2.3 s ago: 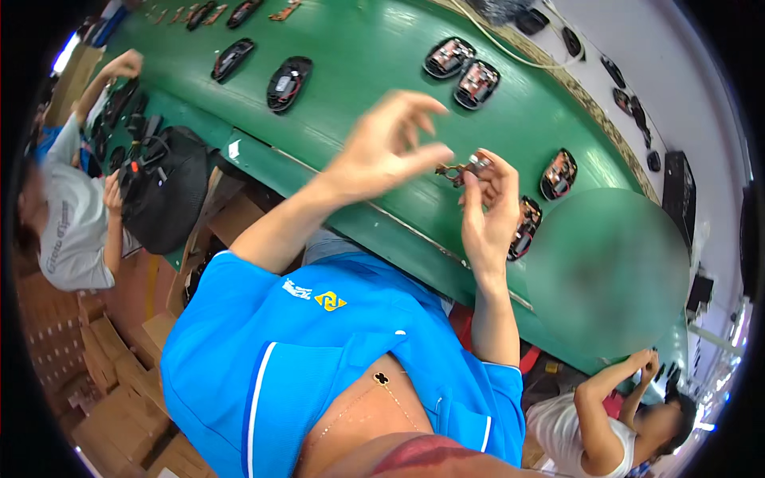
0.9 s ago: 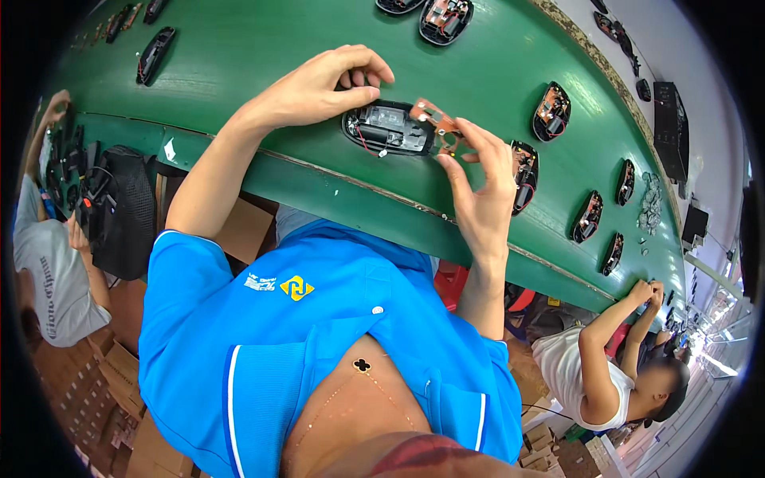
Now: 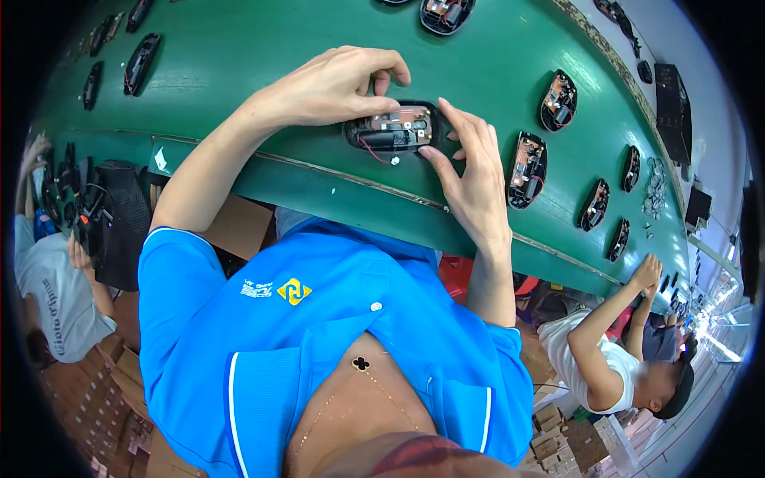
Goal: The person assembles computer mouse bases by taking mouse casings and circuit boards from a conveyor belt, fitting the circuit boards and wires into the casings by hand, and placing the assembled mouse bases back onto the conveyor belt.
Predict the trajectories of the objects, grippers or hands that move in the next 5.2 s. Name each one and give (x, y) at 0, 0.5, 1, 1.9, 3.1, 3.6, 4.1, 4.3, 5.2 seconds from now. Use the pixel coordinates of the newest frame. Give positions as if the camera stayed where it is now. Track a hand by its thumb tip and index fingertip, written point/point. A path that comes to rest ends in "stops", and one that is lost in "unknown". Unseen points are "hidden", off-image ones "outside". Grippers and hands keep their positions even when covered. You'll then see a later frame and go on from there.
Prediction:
black mouse casing: (392, 127) (378, 138) (364, 144) (381, 136) (375, 129) (375, 130) (376, 126) (377, 127) (382, 121)
small brown circuit board: (398, 121) (382, 133) (371, 138) (386, 129) (380, 124) (377, 129) (380, 122) (381, 121) (384, 112)
left hand: (387, 99)/(399, 85) (386, 121)/(399, 103) (373, 120)/(389, 112) (385, 120)/(394, 99) (379, 108)/(385, 90) (366, 108)/(381, 93) (359, 106)/(373, 92) (363, 106)/(377, 89) (377, 99)/(386, 81)
right hand: (429, 151)/(439, 104) (397, 141)/(402, 129) (390, 143)/(396, 142) (416, 162)/(414, 146) (392, 135)/(395, 129) (396, 131)/(397, 127) (388, 133)/(391, 131) (385, 134)/(392, 132) (377, 121)/(392, 98)

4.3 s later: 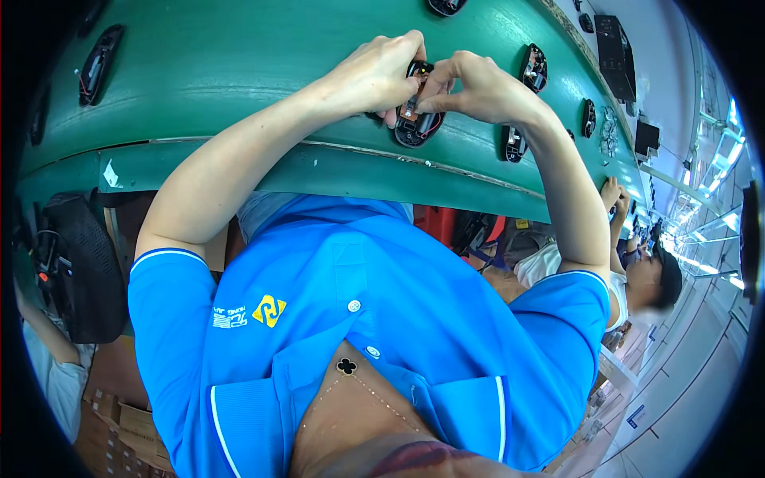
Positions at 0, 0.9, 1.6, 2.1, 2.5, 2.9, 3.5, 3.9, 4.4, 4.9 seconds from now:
black mouse casing: (420, 105) (428, 99) (462, 102) (486, 105) stops
black mouse casing: (100, 65) (100, 65) (100, 65) (100, 65) (147, 48) (234, 36) (373, 55) (354, 68) (348, 71) (341, 67)
small brown circuit board: (416, 99) (426, 90) (460, 94) (484, 98) stops
small brown circuit board: hidden hidden outside (440, 110) (458, 48) (462, 53) (452, 82) (429, 91) (404, 49) (349, 45)
left hand: (405, 84)/(414, 68) (427, 79)/(428, 61) outside (384, 55)/outside (129, 29)/(92, 37) (262, 18)/outside (339, 86)/(382, 32) (321, 137)/(353, 105) (317, 36)/(329, 31) (314, 41)/(327, 36)
right hand: (427, 112)/(431, 110) (431, 100)/(444, 79) (440, 137)/(466, 86) (390, 116)/(421, 50) (392, 80)/(400, 30) (403, 79)/(413, 41) (400, 109)/(423, 71) (406, 126)/(425, 88) (404, 89)/(413, 36) (376, 92)/(358, 31)

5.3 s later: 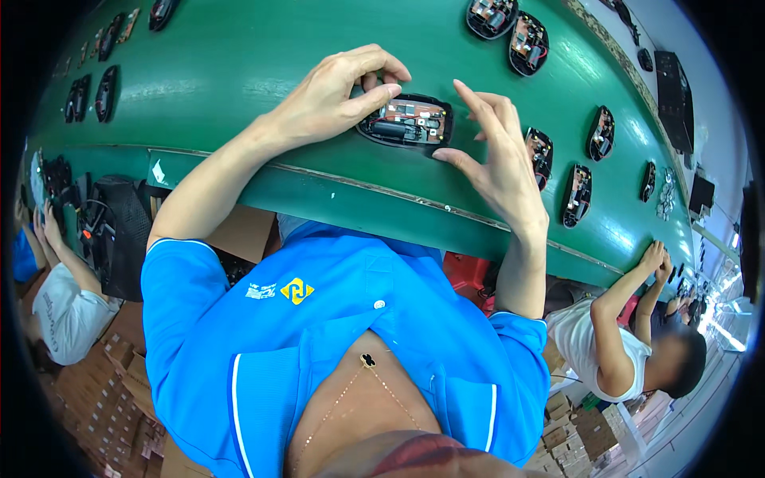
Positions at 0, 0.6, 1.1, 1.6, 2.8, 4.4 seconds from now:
black mouse casing: (404, 122) (381, 130) (364, 135) (369, 136) (382, 132) (385, 160)
small brown circuit board: (412, 117) (375, 123) (349, 131) (356, 131) (374, 126) (380, 155)
left hand: (391, 93)/(402, 83) (386, 112)/(397, 88) (378, 113)/(392, 94) (380, 111)/(400, 93) (392, 110)/(397, 90) (402, 124)/(418, 108)
right hand: (444, 150)/(448, 89) (420, 123)/(417, 89) (387, 132)/(392, 127) (395, 133)/(403, 129) (408, 135)/(414, 129) (418, 151)/(429, 155)

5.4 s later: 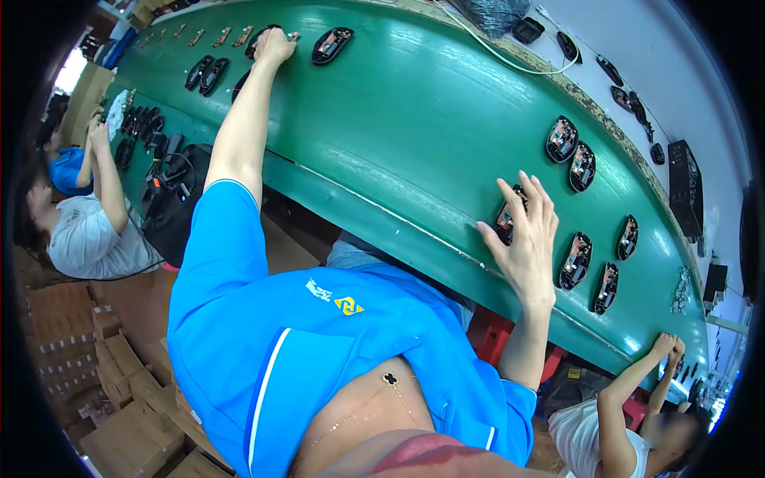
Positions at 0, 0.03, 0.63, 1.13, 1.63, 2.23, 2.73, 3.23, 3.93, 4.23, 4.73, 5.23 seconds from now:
black mouse casing: (241, 85) (241, 85) (241, 85) (259, 89) (350, 113) (422, 170) (429, 173) (428, 174) (428, 174) (428, 174) (430, 178) (437, 180)
small brown circuit board: (292, 37) (294, 37) (426, 176) (453, 197) (458, 194) (482, 190) (464, 169) (456, 160) (439, 169) stops
left hand: (290, 43)/(280, 41) (291, 42)/(281, 41) (435, 186)/(434, 171) (273, 90)/(243, 83) (353, 129)/(343, 85) (416, 166)/(433, 129) (418, 184)/(436, 172) (408, 162)/(418, 150) (413, 149)/(423, 144) (415, 149)/(424, 146) (423, 154)/(431, 148) (440, 172)/(450, 156)
right hand: (488, 226)/(505, 186) (485, 225)/(502, 185) (424, 202)/(437, 163) (457, 214)/(465, 185) (462, 220)/(474, 191) (475, 220)/(492, 195) (468, 200)/(479, 170) (467, 189)/(468, 156) (456, 194)/(454, 162) (454, 197)/(452, 166) (453, 201)/(457, 162) (464, 187)/(464, 160)

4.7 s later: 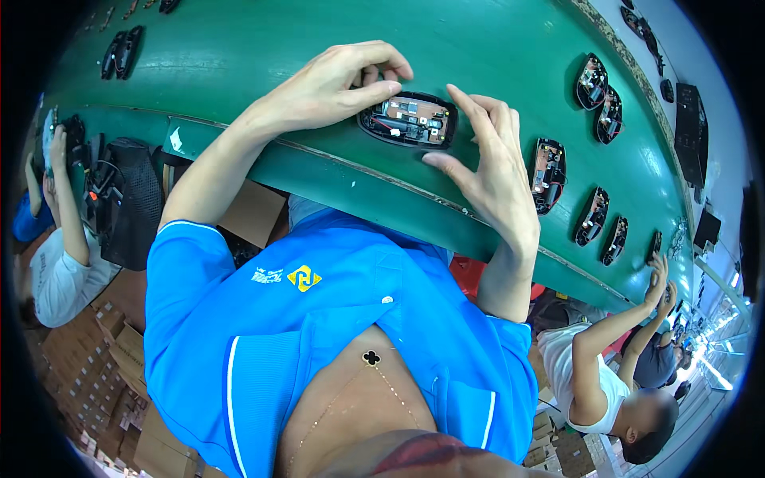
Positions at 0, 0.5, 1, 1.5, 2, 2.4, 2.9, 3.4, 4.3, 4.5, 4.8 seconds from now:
left hand: (393, 89)/(404, 77) (421, 112)/(432, 86) (419, 103)/(427, 85) (411, 105)/(430, 91) (416, 101)/(434, 86) (416, 97)/(432, 85) (425, 102)/(433, 85) stops
right hand: (442, 150)/(445, 99) (457, 131)/(456, 95) (431, 118)/(437, 116) (430, 122)/(440, 125) (429, 118)/(442, 121) (434, 124)/(442, 121) (428, 140)/(414, 130) (427, 147)/(416, 130) (417, 145)/(414, 130) (417, 151)/(413, 133) (422, 140)/(422, 124)

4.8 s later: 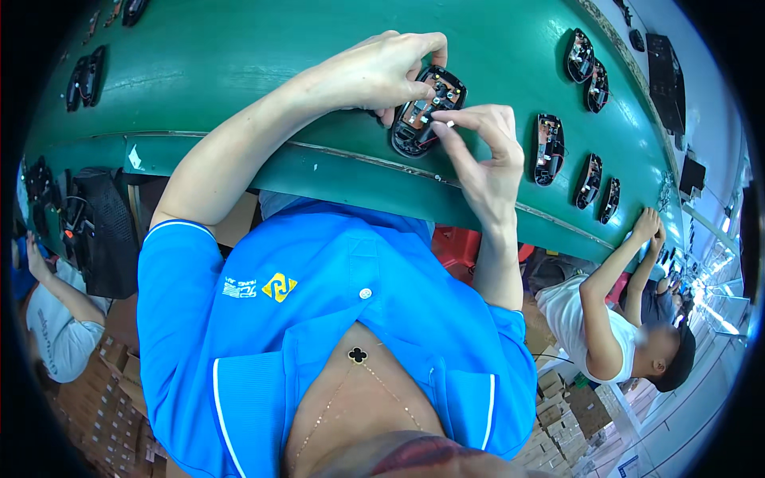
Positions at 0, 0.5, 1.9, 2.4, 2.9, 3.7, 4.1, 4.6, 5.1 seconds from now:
black mouse casing: (426, 111) (419, 113) (426, 108) (423, 110) (420, 108) (437, 132) (439, 126) (472, 82) (472, 82)
small brown circuit board: (426, 103) (416, 104) (425, 100) (420, 104) (420, 104) (432, 113) (438, 118) (472, 74) (472, 74)
left hand: (425, 94)/(433, 73) (427, 95)/(435, 73) (432, 92)/(435, 71) (428, 93)/(438, 73) (417, 86)/(434, 77) (443, 103)/(440, 89) (443, 98)/(447, 74) (425, 48)/(434, 28) outside
right hand: (433, 133)/(433, 118) (429, 117)/(434, 114) (441, 125)/(447, 119) (442, 115)/(449, 114) (442, 117)/(454, 115) (453, 137)/(471, 130) (429, 149)/(465, 91) (440, 116)/(530, 51) (649, 406)/(697, 385)

